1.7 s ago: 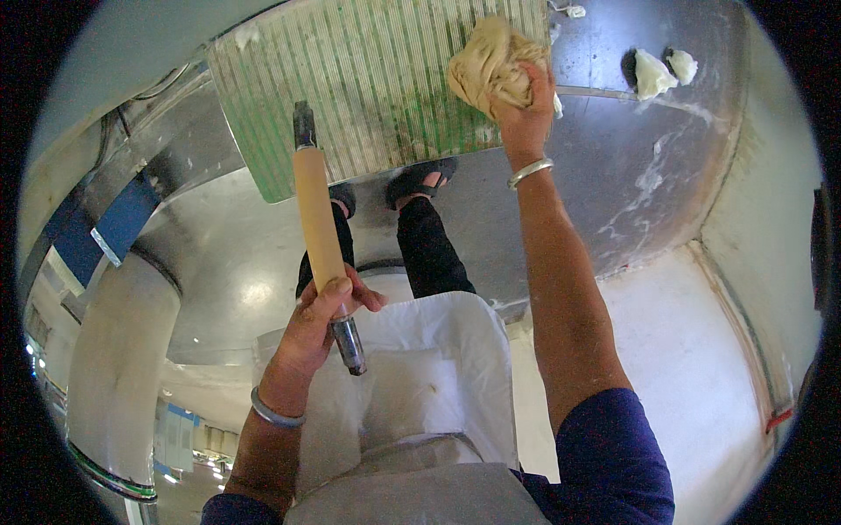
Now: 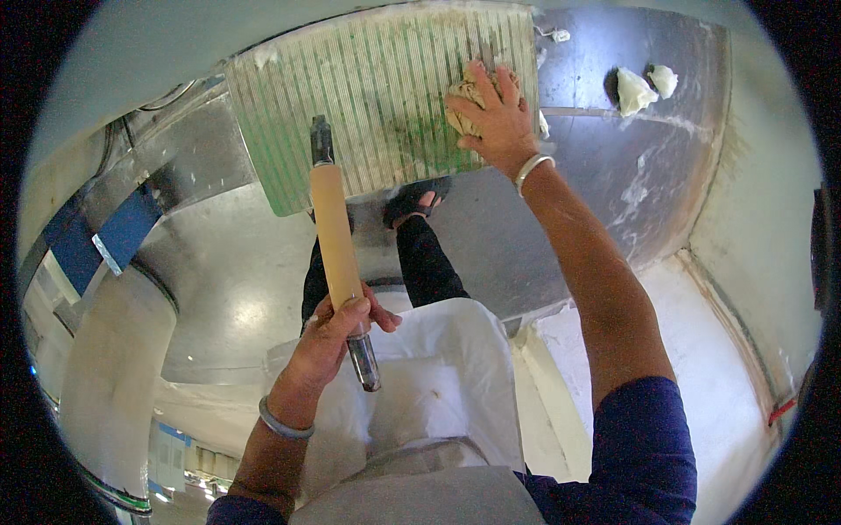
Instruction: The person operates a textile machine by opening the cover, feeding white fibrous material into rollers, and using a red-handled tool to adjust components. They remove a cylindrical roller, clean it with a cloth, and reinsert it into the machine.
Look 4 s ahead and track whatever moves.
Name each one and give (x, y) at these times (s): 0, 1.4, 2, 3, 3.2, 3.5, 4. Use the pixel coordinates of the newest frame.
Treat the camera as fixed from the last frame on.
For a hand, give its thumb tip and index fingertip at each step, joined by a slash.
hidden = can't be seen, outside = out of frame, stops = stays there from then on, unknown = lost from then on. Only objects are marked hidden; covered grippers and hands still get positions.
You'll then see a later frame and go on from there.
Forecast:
tan roller with metal ends: (336, 247) (207, 419) hidden hidden hidden hidden hidden
tall white can with green band and metal top: (116, 387) (116, 387) (116, 387) (116, 387) (116, 387) (94, 376) (141, 412)
left hand: (363, 297)/(374, 301) (286, 493)/(302, 467) outside unknown
right hand: (465, 127)/(459, 99) (426, 191)/(422, 150) (453, 287)/(439, 253) unknown

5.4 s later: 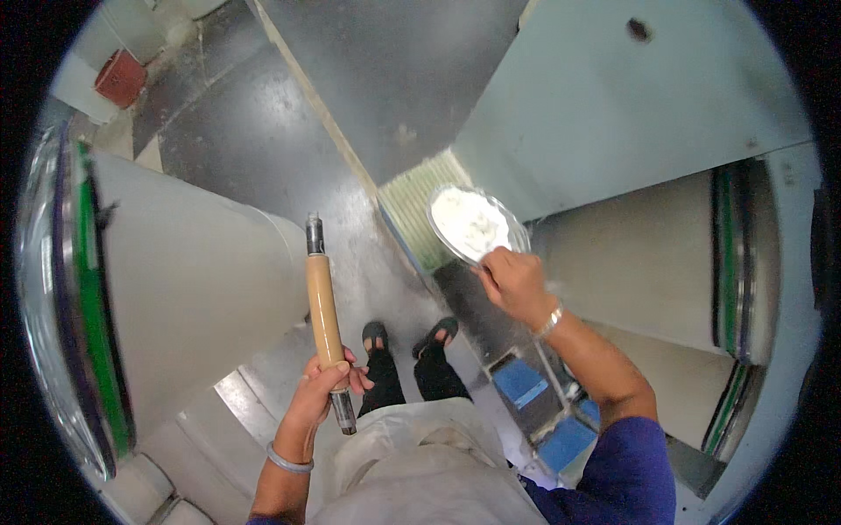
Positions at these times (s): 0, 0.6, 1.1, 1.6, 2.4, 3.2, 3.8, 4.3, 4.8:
tan roller with metal ends: (325, 318) (358, 300) (378, 269) (395, 269) (412, 251) (409, 261) (414, 258) (408, 267) (411, 259)
metal bowl of white powder: (476, 226) (426, 237) stops
white cotton wad: (484, 230) (428, 239) (372, 272) (400, 263) (394, 270) (427, 251) (410, 274) (427, 246) (394, 269)
left hand: (347, 365)/(353, 361) (370, 329)/(375, 328) (388, 294)/(389, 296) (405, 298)/(404, 298) (407, 275)/(408, 283) (411, 291)/(407, 287) (376, 264)/(408, 286) (396, 272)/(403, 294) (393, 274)/(403, 291)
right hand: (480, 266)/(491, 265) (422, 250)/(428, 232) (393, 270)/(387, 255) (409, 256)/(399, 254) (418, 268)/(412, 260) (435, 244)/(432, 233) (411, 290)/(405, 280) (434, 257)/(436, 244) (409, 273)/(412, 262)

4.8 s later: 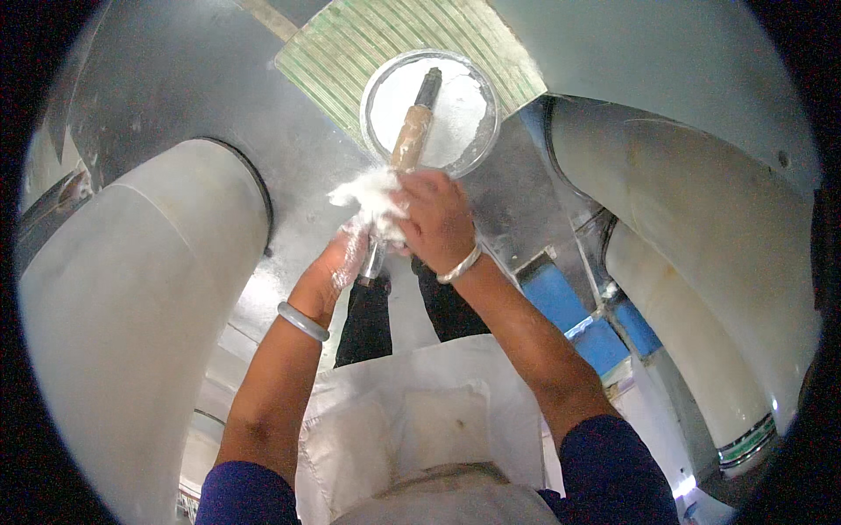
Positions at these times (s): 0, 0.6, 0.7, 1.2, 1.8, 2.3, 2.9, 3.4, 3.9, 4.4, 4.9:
tan roller with metal ends: (405, 157) (391, 174) (399, 153) (386, 179) (376, 203) (293, 304) (206, 409) outside hidden hidden hidden
white cotton wad: (372, 201) (405, 121) (363, 178) (429, 103) (429, 118) hidden hidden hidden hidden hidden hidden
left hand: (376, 195)/(400, 211) (405, 222)/(379, 202) (404, 220)/(378, 203) (381, 236)/(365, 218) (364, 259)/(351, 243) (339, 368)/(321, 344) (306, 426)/(290, 385) outside outside unknown
right hand: (403, 198)/(406, 176) (405, 154)/(401, 132) (401, 175)/(390, 156) (440, 100)/(436, 84) (429, 103)/(445, 91) (448, 166)/(442, 155) unknown

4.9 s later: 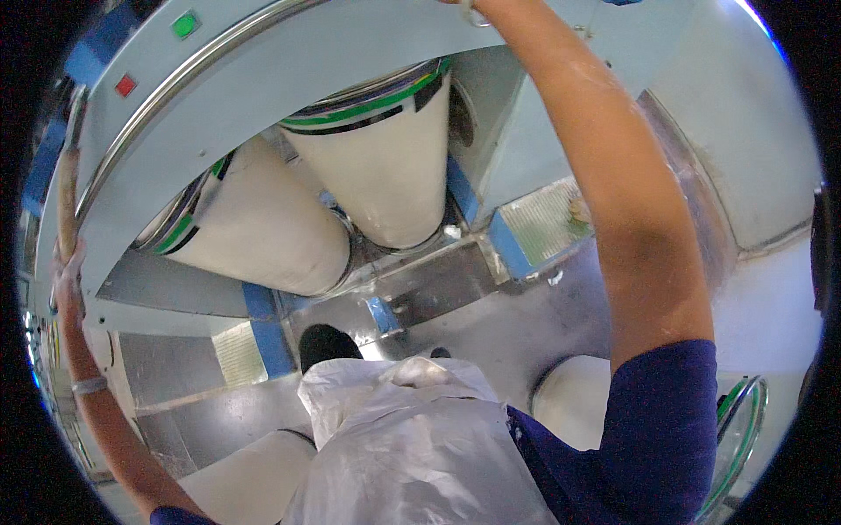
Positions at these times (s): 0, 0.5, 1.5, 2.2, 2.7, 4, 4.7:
tan roller with metal ends: (67, 203) (85, 203) (128, 233) (62, 210) (63, 190) (49, 133) (49, 133)
left hand: (79, 242)/(67, 229) (87, 244)/(69, 227) (91, 254)/(82, 231) (59, 225)/(62, 234) (53, 199)/(57, 205) unknown
right hand: outside outside (447, 1)/(469, 12) outside outside outside unknown

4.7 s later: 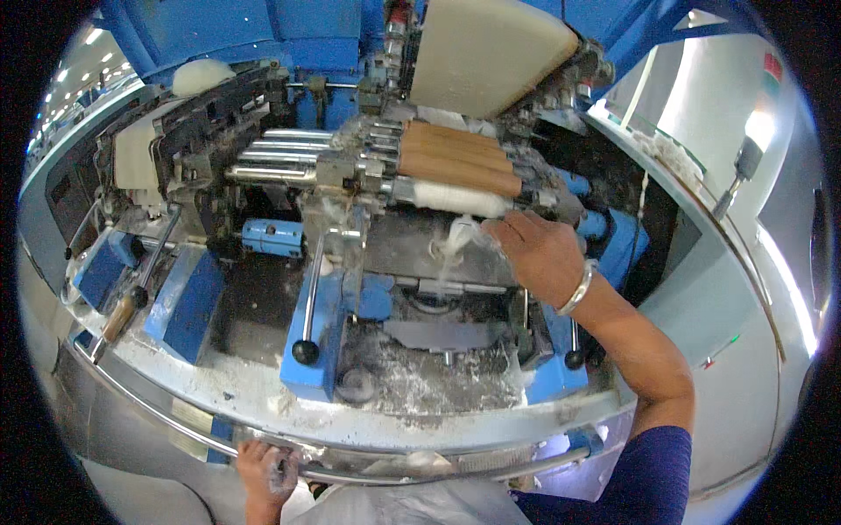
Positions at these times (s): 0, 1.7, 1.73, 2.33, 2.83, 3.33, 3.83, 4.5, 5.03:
white fibre wrap: (459, 199) (443, 194) (442, 193) (441, 198) (438, 196) (441, 196) (437, 197) (460, 200) (439, 199)
left hand: (296, 456)/(288, 457) (309, 466)/(288, 453) (310, 466)/(289, 453) (310, 464)/(292, 451) (307, 466)/(291, 453) (306, 463)/(291, 451) (306, 463)/(293, 451) (312, 452)/(303, 448) (467, 334)/(490, 264)
right hand: (510, 238)/(490, 219) (466, 219)/(437, 194) (467, 218)/(438, 194) (481, 201)/(465, 186) (465, 208)/(440, 194) (473, 210)/(441, 198) (458, 203)/(450, 192) (508, 225)/(505, 214) (464, 224)/(453, 208)

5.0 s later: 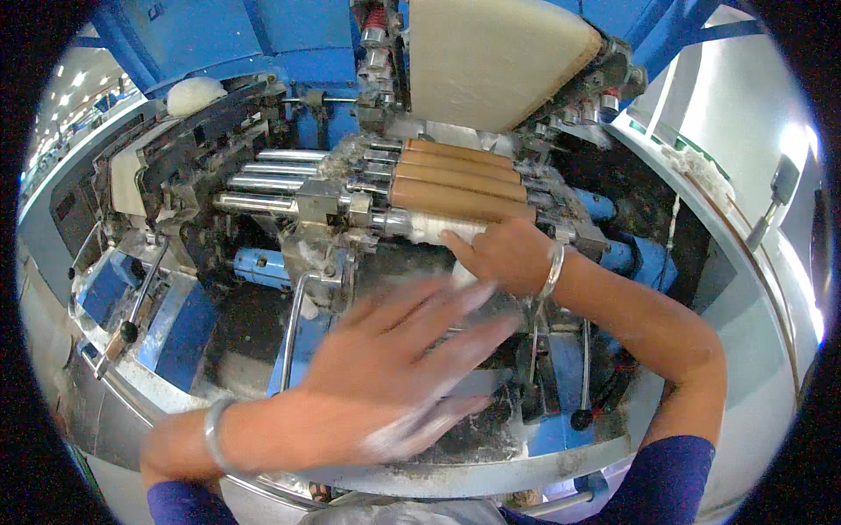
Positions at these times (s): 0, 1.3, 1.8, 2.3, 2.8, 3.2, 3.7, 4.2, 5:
white fibre wrap: (442, 231) (448, 230) (466, 237) (466, 235) (463, 239) (478, 237) (462, 239) (476, 246) (474, 245)
left hand: (455, 404)/(484, 333) (555, 291)/(576, 261) (600, 342)/(631, 310) (563, 307)/(574, 273) (606, 321)/(609, 292) (574, 309)/(579, 282) (571, 315)/(580, 292) (589, 332)/(599, 304) (602, 342)/(609, 319)
right hand: (469, 260)/(458, 241) (461, 281)/(462, 246) (498, 301)/(510, 270) (469, 259)/(473, 232) (503, 308)/(486, 281) (502, 293)/(503, 271) (448, 298)/(489, 277) (515, 310)/(534, 304) (514, 284)/(537, 275)

